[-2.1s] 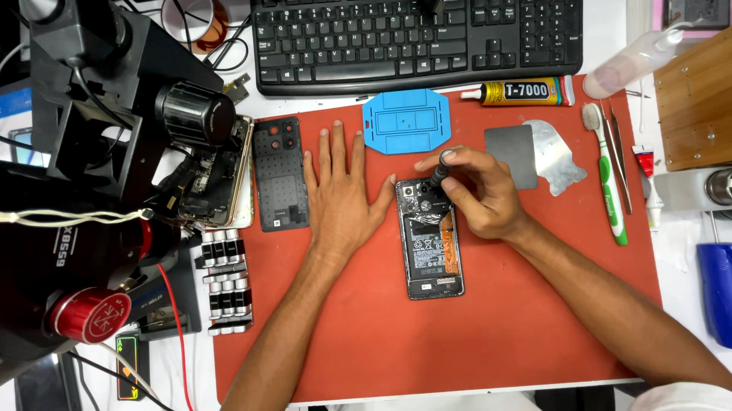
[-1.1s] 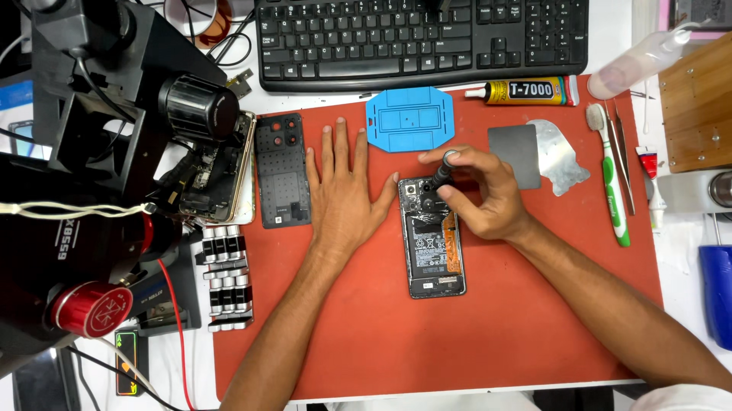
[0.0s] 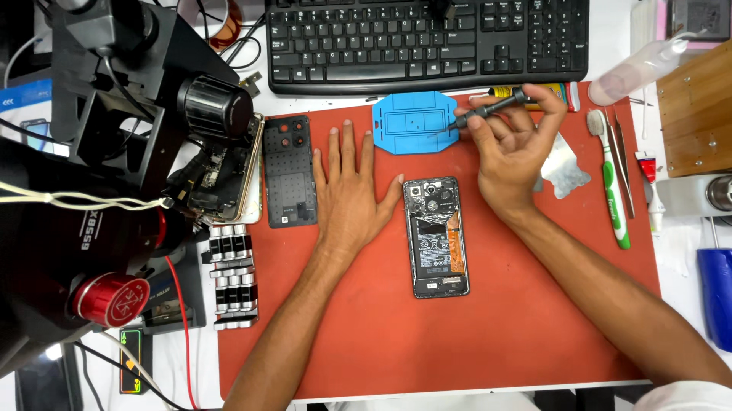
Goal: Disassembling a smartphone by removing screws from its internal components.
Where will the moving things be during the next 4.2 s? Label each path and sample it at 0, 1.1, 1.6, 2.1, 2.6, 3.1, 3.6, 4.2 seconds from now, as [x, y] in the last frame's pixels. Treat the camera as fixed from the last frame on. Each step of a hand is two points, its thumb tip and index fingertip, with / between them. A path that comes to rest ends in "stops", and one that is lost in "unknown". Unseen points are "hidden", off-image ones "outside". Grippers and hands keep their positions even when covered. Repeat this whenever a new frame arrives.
black precision screwdriver: [478, 113] [441, 152] [439, 153] [434, 163] [429, 166] stops
right hand: [475, 118]/[525, 87] [435, 163]/[460, 119] [435, 163]/[452, 125] [432, 171]/[443, 136] [418, 178]/[428, 150] [420, 176]/[425, 154] [421, 187]/[439, 158] [422, 187]/[433, 158]

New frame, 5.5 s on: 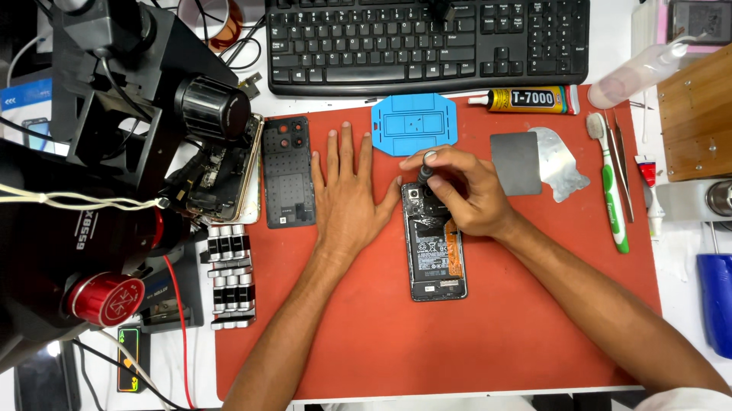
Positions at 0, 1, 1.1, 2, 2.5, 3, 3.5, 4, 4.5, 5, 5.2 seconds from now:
black precision screwdriver: [426, 174] [426, 169] [426, 168] [426, 171] [425, 172] [426, 172] [426, 170] [434, 161] [467, 100] [461, 93] [463, 92]
right hand: [424, 180]/[424, 162] [421, 182]/[427, 152] [425, 178]/[425, 151] [419, 188]/[429, 155] [418, 189]/[427, 154] [420, 188]/[431, 156] [420, 187]/[430, 150] [433, 172]/[444, 135] [459, 106]/[505, 73] [454, 95]/[495, 66] [457, 95]/[498, 67]

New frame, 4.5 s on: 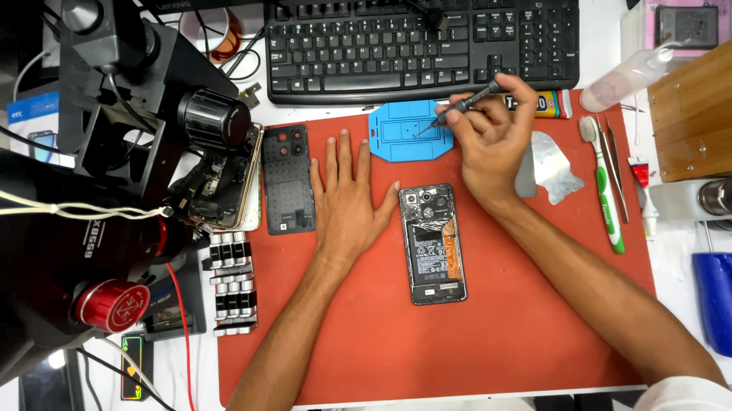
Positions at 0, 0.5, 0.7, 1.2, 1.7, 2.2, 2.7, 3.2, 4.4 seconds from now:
black precision screwdriver: [461, 106] [455, 99] [457, 98] [417, 160] [414, 163] [410, 175] stops
right hand: [454, 112]/[497, 79] [448, 101]/[488, 73] [451, 102]/[490, 74] [411, 173]/[428, 128] [410, 173]/[419, 137] [399, 188]/[408, 160] stops

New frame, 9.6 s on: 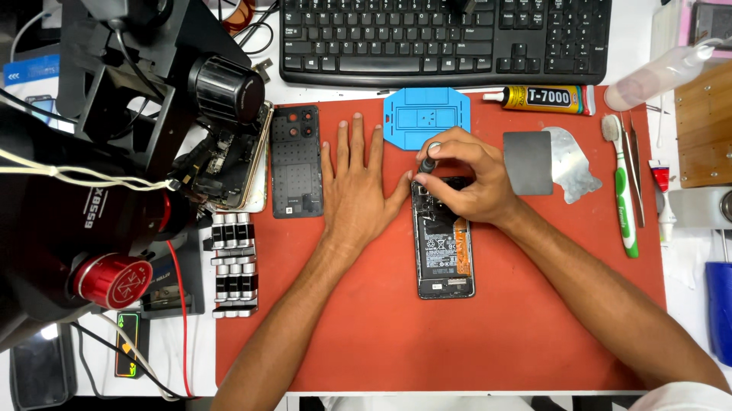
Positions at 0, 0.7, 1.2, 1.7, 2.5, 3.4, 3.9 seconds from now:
black precision screwdriver: [427, 166] [437, 148] [483, 97] [475, 99] [441, 147] [441, 150] [430, 164]
right hand: [417, 179]/[426, 152] [425, 166]/[451, 113] [479, 93]/[529, 77] [470, 97]/[519, 83] [435, 159]/[460, 106] [434, 164]/[455, 111] [428, 179]/[438, 132]

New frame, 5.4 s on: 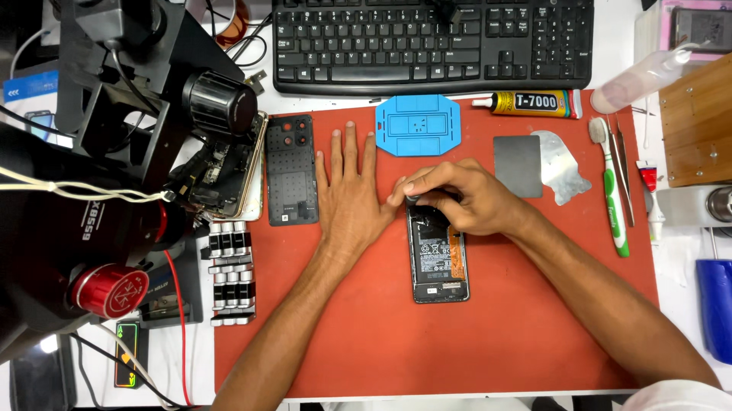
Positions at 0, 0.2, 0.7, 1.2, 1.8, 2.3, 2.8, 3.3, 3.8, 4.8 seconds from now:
black precision screwdriver: [412, 198] [414, 191] [415, 190] [414, 192] [414, 190] [414, 190] [411, 196] [411, 195] [410, 188] [413, 180]
right hand: [411, 200]/[403, 187] [407, 205]/[405, 180] [409, 203]/[405, 178] [413, 200]/[408, 182] [412, 199]/[409, 179] [407, 203]/[411, 176] [407, 208]/[401, 190] [407, 201]/[398, 185] [408, 198]/[397, 175] [411, 191]/[403, 156]

